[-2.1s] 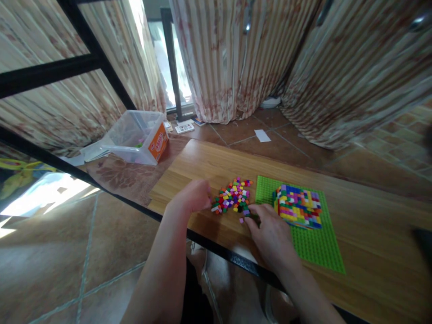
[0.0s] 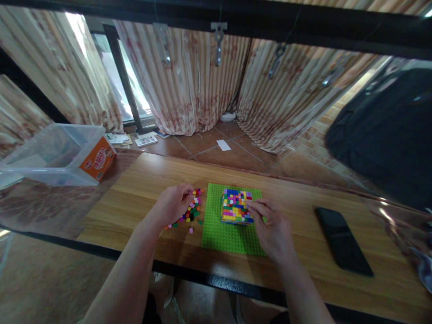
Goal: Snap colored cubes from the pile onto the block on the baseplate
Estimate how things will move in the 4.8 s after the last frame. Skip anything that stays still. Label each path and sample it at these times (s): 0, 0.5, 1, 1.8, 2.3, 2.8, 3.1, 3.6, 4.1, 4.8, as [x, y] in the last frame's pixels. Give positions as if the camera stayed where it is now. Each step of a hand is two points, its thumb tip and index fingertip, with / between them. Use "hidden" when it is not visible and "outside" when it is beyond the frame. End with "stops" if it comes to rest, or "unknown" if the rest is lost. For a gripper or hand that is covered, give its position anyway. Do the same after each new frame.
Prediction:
dark green cube: hidden hidden hidden hidden [195, 212] [207, 201] [233, 201] hidden hidden hidden
left hand: [193, 196]/[196, 197] [192, 196]/[196, 196] [191, 195]/[194, 195] [190, 205]/[196, 207] [193, 215]/[197, 218] [204, 204]/[206, 205] [230, 203]/[234, 205] [242, 206]/[243, 209] [243, 205]/[243, 210] [237, 206]/[239, 201]
right hand: [250, 208]/[243, 205] [249, 206]/[246, 204] [251, 198]/[254, 192] [247, 199]/[249, 192] [257, 194]/[254, 191] [268, 193]/[260, 191] [265, 193]/[257, 190] [263, 194]/[253, 193] [259, 195]/[251, 193] [242, 197]/[247, 190]

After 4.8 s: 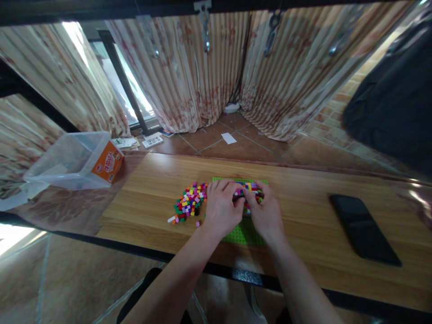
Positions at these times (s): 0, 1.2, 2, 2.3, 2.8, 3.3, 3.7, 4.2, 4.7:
black cube: hidden hidden hidden [194, 210] [249, 203] [247, 201] [262, 197] [257, 200] [254, 200]
left hand: [241, 198]/[244, 192] [183, 175]/[186, 173] [176, 175]/[180, 174] [178, 175]/[182, 174] [192, 176]/[195, 176] [243, 202]/[247, 205] [242, 195]/[246, 194] [227, 188]/[230, 190] [227, 188]/[230, 190]
right hand: [247, 188]/[252, 181] [202, 221]/[201, 213] [197, 217]/[194, 217] [200, 213]/[192, 205] [255, 204]/[253, 199] [247, 207]/[247, 195] [264, 200]/[262, 195] [260, 203]/[258, 199] [257, 203]/[257, 199]

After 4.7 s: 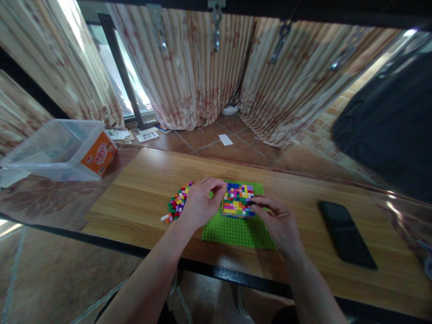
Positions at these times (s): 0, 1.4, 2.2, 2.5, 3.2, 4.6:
left hand: [224, 189]/[227, 191] [230, 194]/[234, 197] [233, 197]/[238, 197] [238, 201]/[242, 201] [239, 201]/[241, 202] [243, 201]/[241, 196]
right hand: [252, 206]/[252, 202] [249, 202]/[253, 200] [253, 198]/[254, 196] [245, 201]/[239, 195] [259, 193]/[254, 194] [245, 193]/[245, 188]

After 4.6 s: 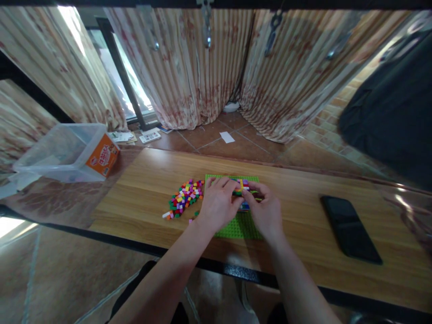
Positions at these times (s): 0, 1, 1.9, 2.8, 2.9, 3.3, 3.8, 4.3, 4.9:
pink cube: [190, 221] [190, 221] [190, 221] [190, 224] [189, 224] [188, 225] [247, 233] [253, 198] hidden
left hand: [242, 197]/[240, 192] [184, 169]/[188, 171] [187, 190]/[189, 180] [142, 256]/[149, 239] [143, 261]/[150, 245] [158, 257]/[163, 240] [166, 258]/[166, 238] [176, 252]/[177, 235] [180, 251]/[182, 236]
right hand: [244, 190]/[244, 184] [244, 197]/[240, 193] [184, 194]/[179, 188] [193, 227]/[190, 221] [191, 223]/[189, 222] [191, 222]/[186, 225] [247, 233]/[242, 227] [252, 197]/[252, 189] [250, 197]/[252, 188]

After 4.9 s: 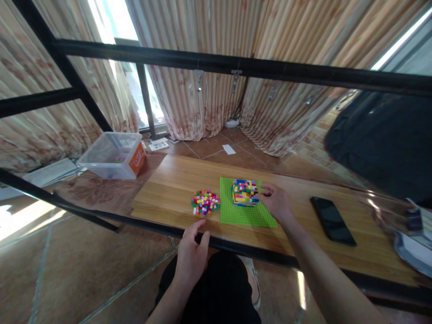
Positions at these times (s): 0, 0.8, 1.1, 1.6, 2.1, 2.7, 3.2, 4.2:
left hand: [206, 232]/[205, 222] [207, 233]/[207, 222] [207, 233]/[208, 222] [208, 233]/[208, 222] [208, 233]/[209, 223] [242, 200]/[230, 180] [242, 202]/[233, 180] [240, 213]/[237, 193]
right hand: [257, 194]/[258, 188] [255, 194]/[258, 182] [257, 193]/[260, 188] [252, 187]/[251, 187] [252, 188]/[249, 188] [251, 188]/[249, 192] [250, 188]/[249, 192] [272, 210]/[262, 216]

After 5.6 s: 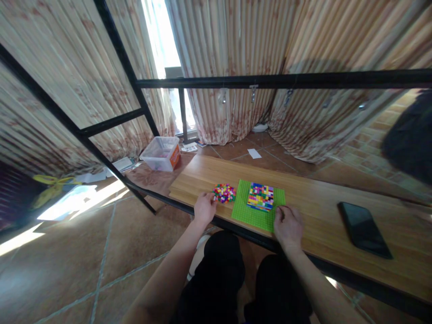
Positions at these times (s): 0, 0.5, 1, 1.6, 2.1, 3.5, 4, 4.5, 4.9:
left hand: [215, 201]/[217, 198] [211, 199]/[215, 197] [235, 199]/[233, 201] [231, 196]/[233, 198] [230, 196]/[230, 193] [266, 201]/[267, 202] [265, 198]/[266, 199] [270, 198]/[268, 200] [266, 195]/[266, 195]
right hand: [279, 210]/[276, 210] [283, 209]/[279, 209] [295, 211]/[294, 211] stops

